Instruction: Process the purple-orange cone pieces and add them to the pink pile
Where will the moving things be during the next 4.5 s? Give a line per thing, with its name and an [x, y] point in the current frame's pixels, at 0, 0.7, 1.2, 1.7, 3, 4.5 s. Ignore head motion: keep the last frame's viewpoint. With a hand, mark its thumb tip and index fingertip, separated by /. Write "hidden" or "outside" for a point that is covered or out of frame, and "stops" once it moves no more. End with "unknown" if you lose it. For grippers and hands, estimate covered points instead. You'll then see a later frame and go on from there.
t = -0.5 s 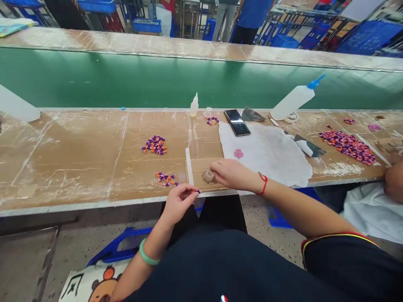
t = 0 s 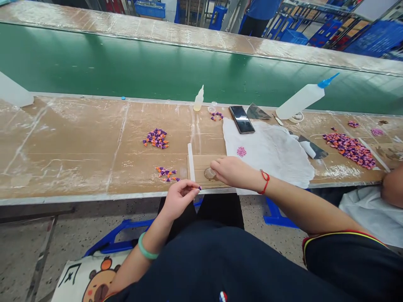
purple-orange cone piece: [200, 188] [199, 187] [202, 182] [218, 182] [218, 185] hidden
left hand: [201, 190]/[199, 190] [202, 190]/[199, 188] [204, 186]/[200, 184] [220, 189]/[214, 185] [223, 190]/[213, 189] [157, 149]/[153, 146]
right hand: [216, 172]/[217, 173] [216, 169]/[217, 171] [217, 169]/[222, 171] [221, 181]/[225, 184] [222, 186]/[223, 190] [258, 156]/[254, 158]

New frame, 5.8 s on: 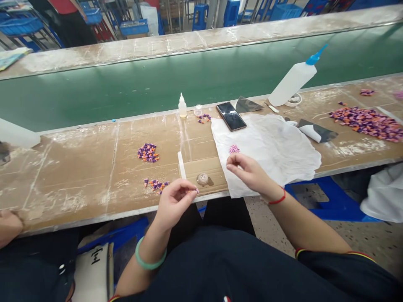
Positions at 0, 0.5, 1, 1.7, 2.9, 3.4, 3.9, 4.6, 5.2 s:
purple-orange cone piece: [196, 191] [212, 193] [211, 190] hidden [187, 192] [189, 193] [191, 192] stops
left hand: [201, 191]/[195, 191] [214, 192]/[214, 183] [214, 188]/[208, 191] [208, 188]/[210, 195] [191, 194]/[188, 193] [191, 194]/[188, 194] [192, 196]/[189, 194] stops
right hand: [228, 164]/[230, 168] [216, 179]/[217, 182] [212, 187]/[213, 191] [216, 187]/[217, 193] [207, 175]/[211, 177] [206, 175]/[210, 177] [195, 190]/[204, 190] [200, 195]/[205, 195] [199, 193]/[202, 197]

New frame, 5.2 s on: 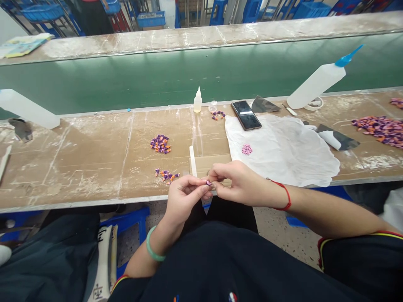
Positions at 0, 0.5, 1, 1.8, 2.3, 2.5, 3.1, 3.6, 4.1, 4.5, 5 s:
purple-orange cone piece: [208, 183] [169, 176] hidden hidden hidden hidden hidden hidden hidden hidden hidden
purple-orange cone piece: hidden hidden hidden [182, 172] [199, 179] [202, 181] [216, 187] stops
left hand: [212, 187]/[205, 186] [169, 170]/[167, 172] [160, 150]/[161, 152] [185, 174]/[178, 172] [192, 179]/[188, 180] [196, 184]/[194, 187] [220, 183]/[215, 191] [219, 182]/[213, 187] [217, 183]/[213, 187] [221, 182]/[212, 189] [217, 182]/[211, 188]
right hand: [215, 185]/[217, 189] [225, 167]/[226, 173] [248, 159]/[248, 164] [249, 156]/[246, 157] [247, 155]/[249, 161] unknown

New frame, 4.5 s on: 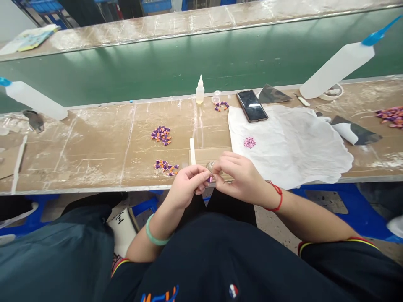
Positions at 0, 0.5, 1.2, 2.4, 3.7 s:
purple-orange cone piece: [210, 179] [208, 177] hidden [185, 174] [202, 179]
left hand: [215, 173]/[207, 180] [211, 173]/[206, 179] [206, 175]/[205, 181] [185, 176]/[183, 176] [204, 183]/[201, 181]
right hand: [217, 173]/[219, 181] [217, 171]/[218, 176] [210, 174]/[214, 180] [213, 166]/[220, 170] [211, 180]/[212, 184]

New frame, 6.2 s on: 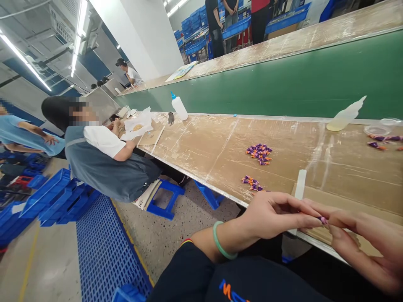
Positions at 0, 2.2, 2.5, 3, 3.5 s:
purple-orange cone piece: hidden [274, 163] [357, 200] outside outside
left hand: [335, 227]/[318, 225] [269, 167]/[278, 162] [340, 198]/[381, 195] outside [277, 175]/[274, 170]

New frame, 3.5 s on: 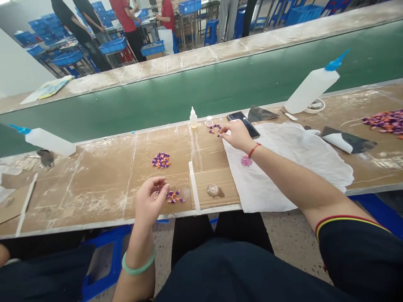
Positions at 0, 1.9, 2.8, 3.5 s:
purple-orange cone piece: hidden [177, 176] [191, 202] [206, 200]
left hand: [168, 185]/[166, 181] [178, 179]/[176, 179] [191, 199]/[190, 202] [209, 196]/[206, 203]
right hand: [219, 135]/[221, 137] [263, 167]/[261, 167] [247, 167]/[246, 169] [244, 172]/[244, 177]

